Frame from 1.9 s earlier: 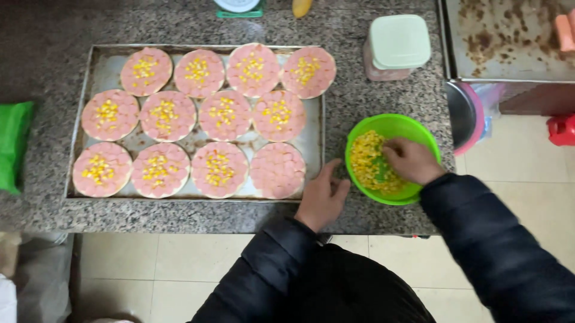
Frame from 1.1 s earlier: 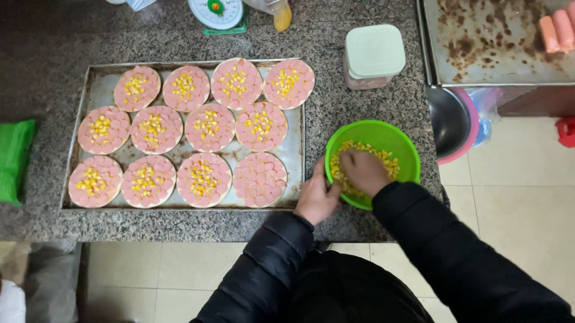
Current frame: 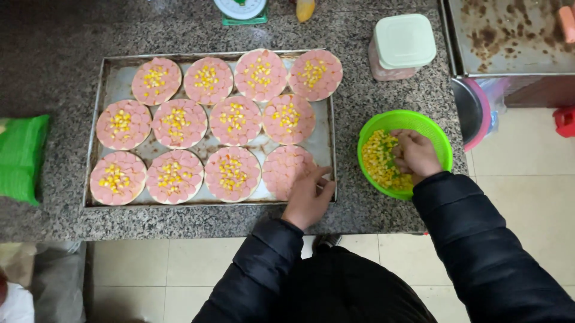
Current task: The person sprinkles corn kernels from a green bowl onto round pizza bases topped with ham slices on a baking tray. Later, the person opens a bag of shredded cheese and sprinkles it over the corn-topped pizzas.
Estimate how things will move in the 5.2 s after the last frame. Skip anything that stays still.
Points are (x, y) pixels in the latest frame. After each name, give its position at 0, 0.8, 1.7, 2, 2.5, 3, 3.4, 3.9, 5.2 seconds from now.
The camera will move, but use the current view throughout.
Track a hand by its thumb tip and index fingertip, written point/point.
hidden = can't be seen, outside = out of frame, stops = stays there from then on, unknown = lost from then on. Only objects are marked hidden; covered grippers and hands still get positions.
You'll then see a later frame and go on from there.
handful of corn kernels: (396, 148) (306, 174) (294, 172) stops
left hand: (333, 184)/(331, 172) (308, 181)/(305, 160) (289, 162)/(293, 161) (285, 172)/(287, 167) (285, 179)/(291, 171) (279, 163)/(287, 157) (283, 158)/(293, 150) (280, 169)/(290, 156) (277, 182)/(273, 172)
right hand: (400, 135)/(391, 135) (296, 154)/(293, 168) (303, 158)/(298, 154) (298, 166)/(293, 161) (303, 165)/(302, 160) (303, 164)/(303, 161) (304, 164)/(303, 161) (313, 153)/(312, 157) (305, 171)/(298, 168)

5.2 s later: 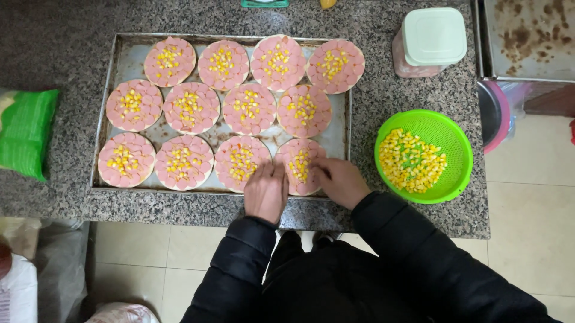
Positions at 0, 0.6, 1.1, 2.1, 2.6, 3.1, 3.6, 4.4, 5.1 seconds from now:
green plastic colander bowl: (423, 157) (423, 157) (421, 158) (431, 145) (434, 159) (471, 195) (481, 187) (440, 174) (415, 59)
plastic container with pale green lid: (430, 42) (430, 42) (430, 42) (430, 42) (430, 42) (432, 39) (421, 100) (500, 148) (409, 52)
left hand: (287, 176)/(283, 166) (296, 176)/(300, 163) (321, 182)/(328, 171) (375, 174)/(380, 161) (398, 171)/(387, 167) (445, 82)/(438, 43) (434, 133)/(431, 102) (462, 183)/(516, 122) (339, 149)/(330, 116)
right hand: (317, 167)/(309, 163) (330, 153)/(325, 154) (475, 151)/(468, 152) (462, 167)/(463, 155) (454, 184)/(451, 181) (488, 224)/(480, 219) (492, 213)/(486, 215) (453, 188)/(450, 185) (421, 84)/(417, 82)

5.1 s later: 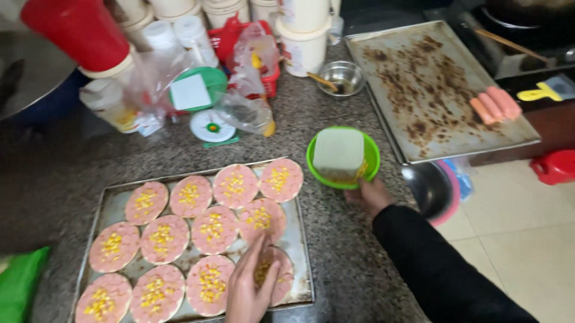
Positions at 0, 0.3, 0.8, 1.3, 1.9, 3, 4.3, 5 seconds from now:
green plastic colander bowl: (343, 160) (355, 125) stops
plastic container with pale green lid: (339, 154) (353, 119) stops
green bag of shredded mozzarella: (20, 287) (20, 287) (20, 287) (20, 287) outside outside (380, 218) (380, 214)
left hand: (277, 263)/(265, 235) (262, 269)/(253, 245) outside/(320, 292) outside outside outside (345, 242)/(342, 242) (349, 237)/(344, 234)
right hand: (357, 176)/(356, 174) (351, 173)/(341, 178) (300, 284)/(279, 267) (319, 222)/(322, 208) (338, 237)/(339, 226) (302, 228)/(304, 221) (376, 283)/(365, 270) (350, 242)/(348, 233)

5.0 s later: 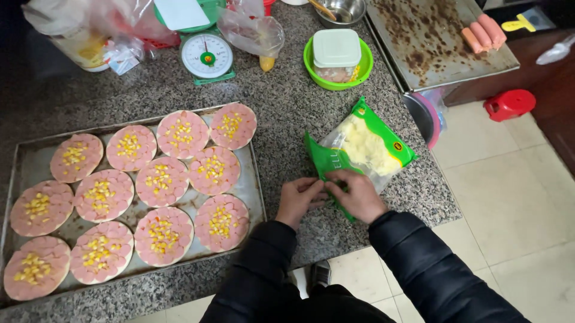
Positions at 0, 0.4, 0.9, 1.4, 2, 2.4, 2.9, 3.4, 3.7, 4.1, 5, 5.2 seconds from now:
green bag of shredded mozzarella: (359, 157) (358, 158) (362, 157) (362, 158) (364, 156) (362, 148) (347, 162) (348, 169) (347, 170) (349, 176) (363, 150) (354, 149)
left hand: (325, 182)/(321, 182) (330, 189)/(330, 185) (329, 189)/(329, 192) (340, 184)/(333, 194) (342, 181)/(333, 192) (325, 177)/(318, 191) (304, 171)/(303, 179) (299, 176)/(299, 175) (292, 169)/(294, 166) (318, 186)/(316, 190) (350, 160)/(345, 160) (359, 151)/(356, 151)
right hand: (326, 185)/(324, 177) (327, 195)/(326, 190) (335, 196)/(342, 198) (342, 193)/(345, 192) (339, 184)/(352, 195) (397, 131)/(404, 139) (377, 127)/(375, 126) (358, 104)/(365, 108) (363, 105)/(366, 108) (374, 102)/(373, 106) (396, 149)/(391, 115) (383, 148)/(376, 115)

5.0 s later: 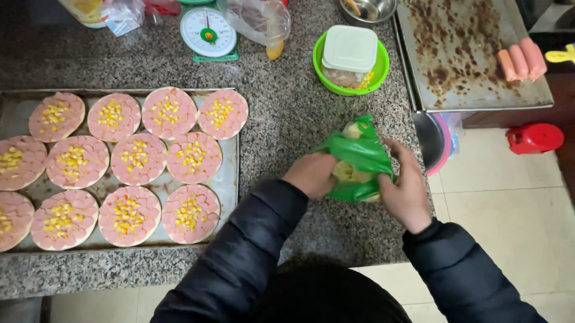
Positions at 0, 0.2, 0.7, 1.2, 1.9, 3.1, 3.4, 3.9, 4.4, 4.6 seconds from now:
green bag of shredded mozzarella: (358, 163) (350, 160) (348, 159) (348, 163) (346, 162) (343, 163) (332, 181) stops
pinch of shredded cheese: hidden hidden hidden (300, 180) (292, 178) (258, 172) (198, 179) (56, 153) (64, 113) (71, 115)
left hand: (336, 176)/(332, 174) (349, 168)/(346, 167) (347, 165)/(347, 163) (302, 194)/(300, 173) (292, 174)/(290, 172) (255, 170)/(260, 163) (196, 174)/(199, 168) (53, 151)/(62, 137) (48, 113)/(52, 110) (61, 118)/(67, 116)
right hand: (383, 177)/(386, 140) (370, 172)/(371, 136) (363, 161)/(354, 135) (300, 169)/(280, 159) (295, 181)/(292, 163) (270, 150)/(261, 148) (179, 160)/(187, 173) (31, 146)/(57, 150) (74, 115)/(81, 116) (69, 117)/(78, 116)

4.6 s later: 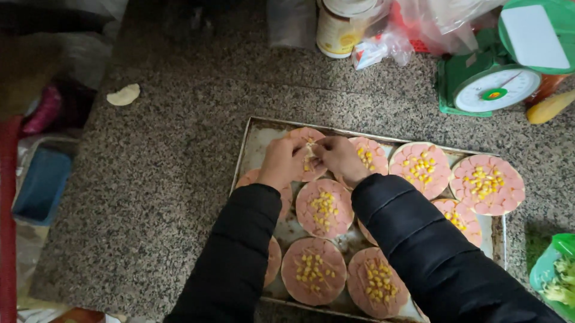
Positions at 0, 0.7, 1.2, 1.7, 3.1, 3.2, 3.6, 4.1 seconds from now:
left hand: (306, 156)/(307, 153) (307, 147)/(310, 148) (304, 148)/(306, 142) (295, 145)/(304, 140) (291, 156)/(293, 155) (290, 155)/(296, 152) stops
right hand: (308, 153)/(307, 150) (306, 150)/(307, 148) (300, 153)/(303, 147) (311, 144)/(311, 137) (315, 147)/(311, 140) (316, 149)/(310, 141) (316, 152)/(311, 144) (310, 144)/(308, 138)

